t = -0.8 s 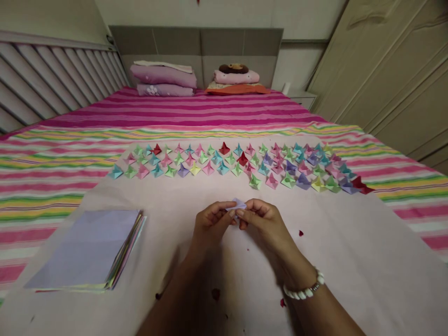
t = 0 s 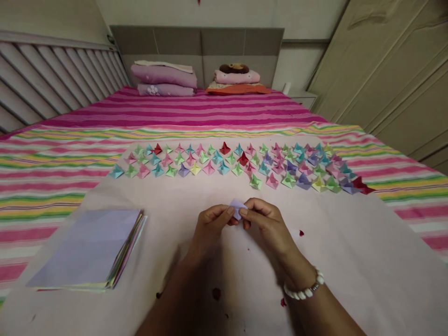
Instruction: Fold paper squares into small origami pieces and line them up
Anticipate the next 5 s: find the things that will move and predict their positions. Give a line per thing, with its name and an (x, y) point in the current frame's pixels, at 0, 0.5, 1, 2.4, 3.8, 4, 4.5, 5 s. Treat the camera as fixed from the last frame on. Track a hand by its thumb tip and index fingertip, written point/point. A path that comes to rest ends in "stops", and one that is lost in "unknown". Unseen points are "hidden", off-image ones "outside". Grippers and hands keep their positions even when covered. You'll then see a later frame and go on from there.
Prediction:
small lavender origami piece: (237, 208) (234, 205) (243, 201) (239, 216) (238, 214) (240, 215) (239, 216) (235, 209)
left hand: (234, 208)/(238, 217) (230, 208)/(233, 211) (237, 212)/(240, 204) (237, 212)/(237, 216) (242, 217)/(240, 214) (243, 215)/(240, 214) (238, 211)/(235, 223) (228, 201)/(233, 215)
right hand: (239, 208)/(243, 218) (238, 206)/(242, 204) (243, 204)/(237, 206) (243, 214)/(242, 211) (240, 212)/(242, 216) (241, 211)/(244, 214) (242, 208)/(245, 214) (243, 205)/(239, 206)

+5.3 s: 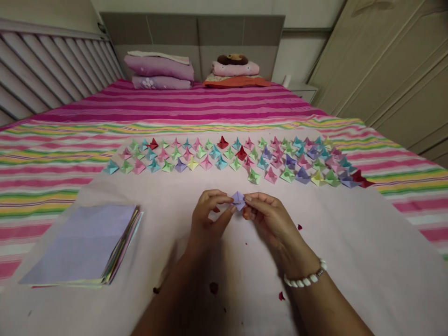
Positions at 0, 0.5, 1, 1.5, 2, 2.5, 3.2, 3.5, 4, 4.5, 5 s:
small lavender origami piece: (238, 200) (236, 204) (235, 208) (233, 208) (234, 210) stops
left hand: (235, 208)/(235, 202) (232, 206)/(237, 205) (231, 207)/(236, 206) (229, 205)/(233, 207) (229, 207)/(233, 209) (230, 208)/(234, 211) (227, 207)/(230, 209) (230, 211)/(234, 210) (226, 212)/(230, 210) (224, 216)/(234, 213) (226, 216)/(237, 212)
right hand: (244, 197)/(244, 200) (243, 198)/(242, 194) (239, 204)/(238, 205) (239, 203)/(238, 206) (238, 207)/(238, 210) (238, 208)/(235, 212) (238, 209)/(238, 212) (239, 211)/(236, 212) (244, 211)/(242, 216) (247, 216)/(240, 216) (249, 217)/(242, 219)

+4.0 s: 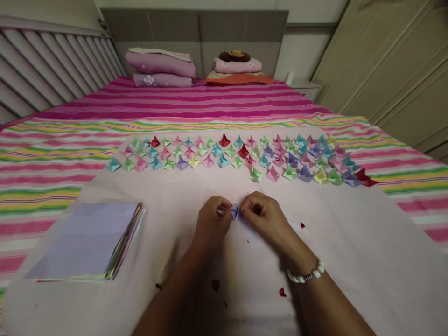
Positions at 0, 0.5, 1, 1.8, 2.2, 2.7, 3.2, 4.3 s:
small lavender origami piece: (234, 212) (237, 213) (236, 212) (238, 208) (238, 208) (238, 205) (240, 181) (239, 178)
left hand: (227, 210)/(232, 208) (226, 214)/(235, 211) (227, 214)/(238, 210) (233, 210)/(239, 203) (229, 210)/(238, 204) (227, 208)/(234, 193) (227, 208)/(234, 197) (229, 209)/(236, 199)
right hand: (245, 209)/(244, 214) (248, 214)/(241, 214) (251, 215)/(243, 217) (247, 214)/(242, 215) (249, 214)/(239, 214) (250, 213)/(240, 214) (250, 191)/(241, 189) (254, 179)/(254, 182)

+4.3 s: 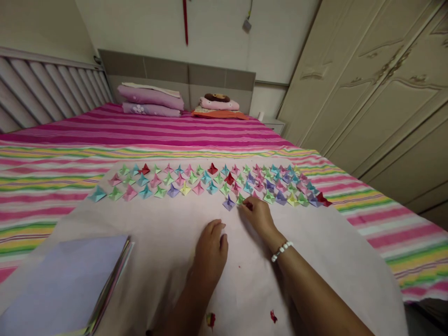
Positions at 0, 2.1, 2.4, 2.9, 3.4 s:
left hand: (221, 235)/(227, 225) (222, 235)/(228, 230) (193, 275)/(201, 261) outside (96, 294)/(91, 274)
right hand: (242, 205)/(241, 207) outside/(300, 326) outside/(308, 324) outside/(301, 316) outside/(300, 312)

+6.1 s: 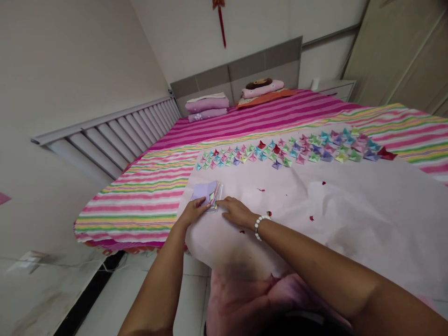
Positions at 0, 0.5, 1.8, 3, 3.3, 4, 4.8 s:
left hand: (211, 204)/(207, 197) (212, 205)/(208, 197) (206, 200)/(210, 201) (207, 201)/(208, 198) (210, 203)/(204, 194) (204, 201)/(204, 200) (195, 200)/(194, 200)
right hand: (224, 213)/(213, 204) (222, 212)/(213, 203) (211, 244)/(212, 245) (210, 193)/(212, 194) unknown

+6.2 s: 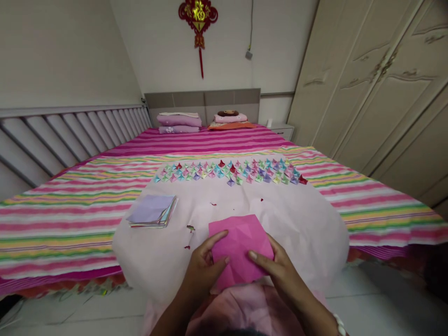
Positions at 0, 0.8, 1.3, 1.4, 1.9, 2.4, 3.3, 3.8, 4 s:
bright pink paper square: (240, 248) (249, 267) (253, 277) (257, 268) (255, 236) (249, 238) (245, 235) (244, 235) (244, 231)
left hand: (231, 257)/(227, 232) (241, 251)/(235, 236) (266, 259)/(260, 241) (255, 246)/(255, 236) (250, 243)/(247, 238) (249, 234)/(253, 232) (248, 240)/(254, 239) (252, 242)/(256, 244) (250, 239)/(249, 250)
right hand: (251, 249)/(246, 231) (269, 237)/(252, 227) (254, 252)/(251, 241) (258, 244)/(258, 244) (265, 236)/(266, 238) (266, 239)/(268, 244) (262, 257)/(257, 251) (258, 246)/(259, 231) (255, 252)/(257, 255)

